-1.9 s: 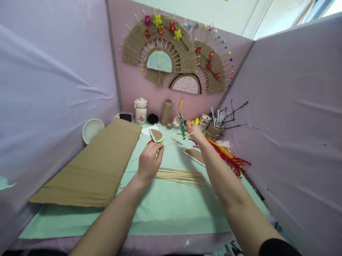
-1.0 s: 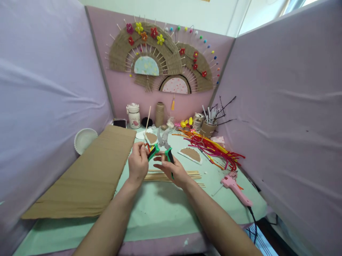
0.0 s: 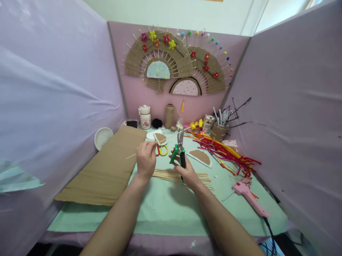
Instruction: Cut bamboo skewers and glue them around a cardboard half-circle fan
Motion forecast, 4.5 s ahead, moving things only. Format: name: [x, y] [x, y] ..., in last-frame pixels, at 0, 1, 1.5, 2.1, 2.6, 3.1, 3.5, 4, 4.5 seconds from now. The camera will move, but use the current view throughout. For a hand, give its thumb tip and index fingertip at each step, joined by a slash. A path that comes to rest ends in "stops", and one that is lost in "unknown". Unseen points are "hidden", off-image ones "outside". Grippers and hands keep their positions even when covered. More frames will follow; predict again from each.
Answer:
green and black handled shears: [180, 149] [169, 157] [169, 157] [171, 156] [183, 148] [175, 154] [170, 157] stops
bamboo skewer: [156, 146] [155, 147] [154, 147] [157, 147] [168, 151] [161, 144] [158, 147] stops
left hand: [155, 145]/[158, 143] [159, 147]/[163, 147] [160, 148]/[163, 147] [159, 147]/[162, 144] [167, 155]/[174, 152] [163, 149]/[166, 141] [162, 148]/[164, 145] [162, 148]/[164, 147] [162, 148]/[164, 148]
right hand: [175, 168]/[173, 151] [171, 175]/[166, 156] [171, 174]/[167, 156] [172, 172]/[169, 155] [179, 163]/[179, 150] [174, 170]/[173, 153] [171, 173]/[169, 155] stops

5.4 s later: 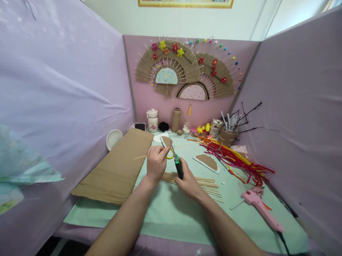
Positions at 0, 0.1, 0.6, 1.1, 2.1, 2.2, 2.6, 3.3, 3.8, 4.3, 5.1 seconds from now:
green and black handled shears: [177, 161] [177, 161] [177, 161] [191, 152] [211, 152] [211, 152] [210, 152] [210, 152] [263, 161] [259, 156] [250, 154]
bamboo skewer: [164, 150] [164, 150] [155, 152] [156, 153] [171, 172] [171, 172] [171, 172] [174, 170] [186, 141] [185, 143] [184, 144]
left hand: [168, 150]/[171, 147] [168, 150]/[171, 147] [168, 150]/[171, 149] [168, 150]/[171, 148] [180, 171]/[180, 175] [179, 172]/[180, 175] [180, 173]/[180, 176] [180, 169]/[179, 172] [187, 132]/[189, 137] [191, 137]/[190, 141] [189, 141]/[187, 146]
right hand: [177, 177]/[175, 157] [177, 177]/[175, 157] [177, 178]/[174, 163] [185, 165]/[187, 155] [196, 159]/[204, 149] [196, 159]/[203, 149] [196, 160]/[203, 149] [196, 161]/[203, 149] [233, 158]/[247, 149] [233, 158]/[246, 150] [226, 157]/[238, 149]

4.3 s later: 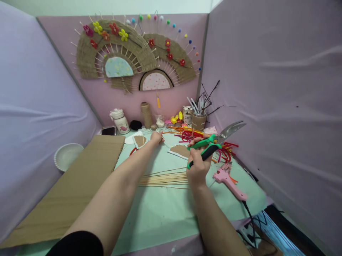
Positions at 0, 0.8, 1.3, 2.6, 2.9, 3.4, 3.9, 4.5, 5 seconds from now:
green and black handled shears: [214, 141] [205, 140] [206, 140] [194, 145] [192, 147] [190, 146] [188, 147] stops
bamboo skewer: [159, 139] [158, 140] [158, 140] [155, 171] [156, 156] [130, 146] [147, 157] [142, 154] [147, 154]
left hand: [164, 131]/[164, 135] [163, 135]/[162, 141] [162, 134]/[162, 140] [155, 173]/[159, 174] [149, 164]/[155, 161] [130, 147]/[138, 146] [150, 153]/[149, 153] [145, 148]/[146, 151] [150, 158]/[150, 158]
right hand: [192, 148]/[203, 137] [185, 149]/[196, 138] [185, 150]/[195, 138] [175, 153]/[184, 141] [175, 153]/[183, 143] [173, 154]/[182, 143] [172, 154]/[179, 145] stops

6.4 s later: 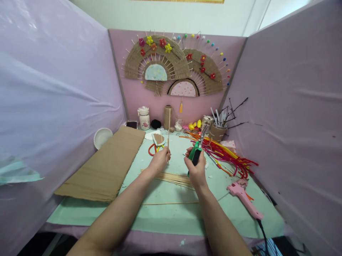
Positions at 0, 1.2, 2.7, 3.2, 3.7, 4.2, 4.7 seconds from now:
green and black handled shears: [198, 147] [183, 150] [198, 128] [195, 139] [205, 141] [210, 142] [215, 143]
bamboo skewer: [168, 151] [170, 150] [172, 149] [169, 147] [171, 168] [170, 159] [143, 136]
left hand: [169, 154]/[169, 155] [170, 155]/[172, 154] [170, 155]/[172, 155] [169, 152]/[171, 153] [170, 169]/[171, 173] [166, 162]/[168, 164] [150, 135]/[152, 139]
right hand: [185, 156]/[192, 146] [188, 164]/[188, 144] [190, 141]/[192, 133] [186, 150]/[190, 141] [194, 149]/[200, 140] [197, 148]/[205, 139] [201, 147]/[210, 137]

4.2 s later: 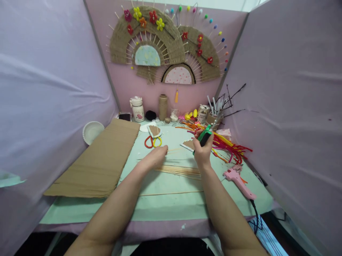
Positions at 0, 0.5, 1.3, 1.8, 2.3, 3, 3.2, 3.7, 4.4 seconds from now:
green and black handled shears: [208, 132] [213, 132] [208, 132] [207, 132] [207, 132] [206, 131] [205, 132] [205, 131] [188, 140]
bamboo skewer: [167, 151] [137, 128] [165, 146] [166, 146] [167, 147] [166, 146] stops
left hand: [164, 153]/[165, 155] [145, 127]/[148, 131] [171, 140]/[169, 139] [172, 142]/[170, 142] [170, 146]/[168, 148] [169, 146]/[170, 148] stops
right hand: [195, 138]/[203, 128] [199, 137]/[207, 126] [194, 138]/[200, 133] [193, 138]/[199, 133] [193, 138]/[200, 132] [192, 139]/[199, 132] [192, 139]/[199, 132] [192, 139]/[199, 132] [192, 157]/[189, 138]

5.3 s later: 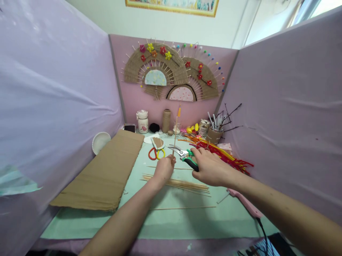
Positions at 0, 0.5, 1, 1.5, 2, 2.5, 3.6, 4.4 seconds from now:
green and black handled shears: [186, 155] [186, 155] [192, 141] [198, 142] [221, 141] [227, 142] [217, 142] [216, 142]
bamboo skewer: [173, 156] [174, 157] [173, 155] [173, 156] [185, 175] [174, 155] [154, 145] [168, 152]
left hand: [174, 159]/[175, 161] [174, 160]/[174, 161] [174, 159]/[176, 161] [175, 154]/[178, 157] [186, 177]/[188, 181] [172, 160]/[173, 159] [157, 142]/[157, 143] [172, 148]/[169, 149]
right hand: [195, 171]/[191, 154] [196, 169]/[193, 157] [196, 155]/[195, 147] [190, 147]/[194, 140] [207, 144]/[215, 135] [213, 144]/[225, 135] [205, 145]/[210, 138] [203, 145]/[208, 142]

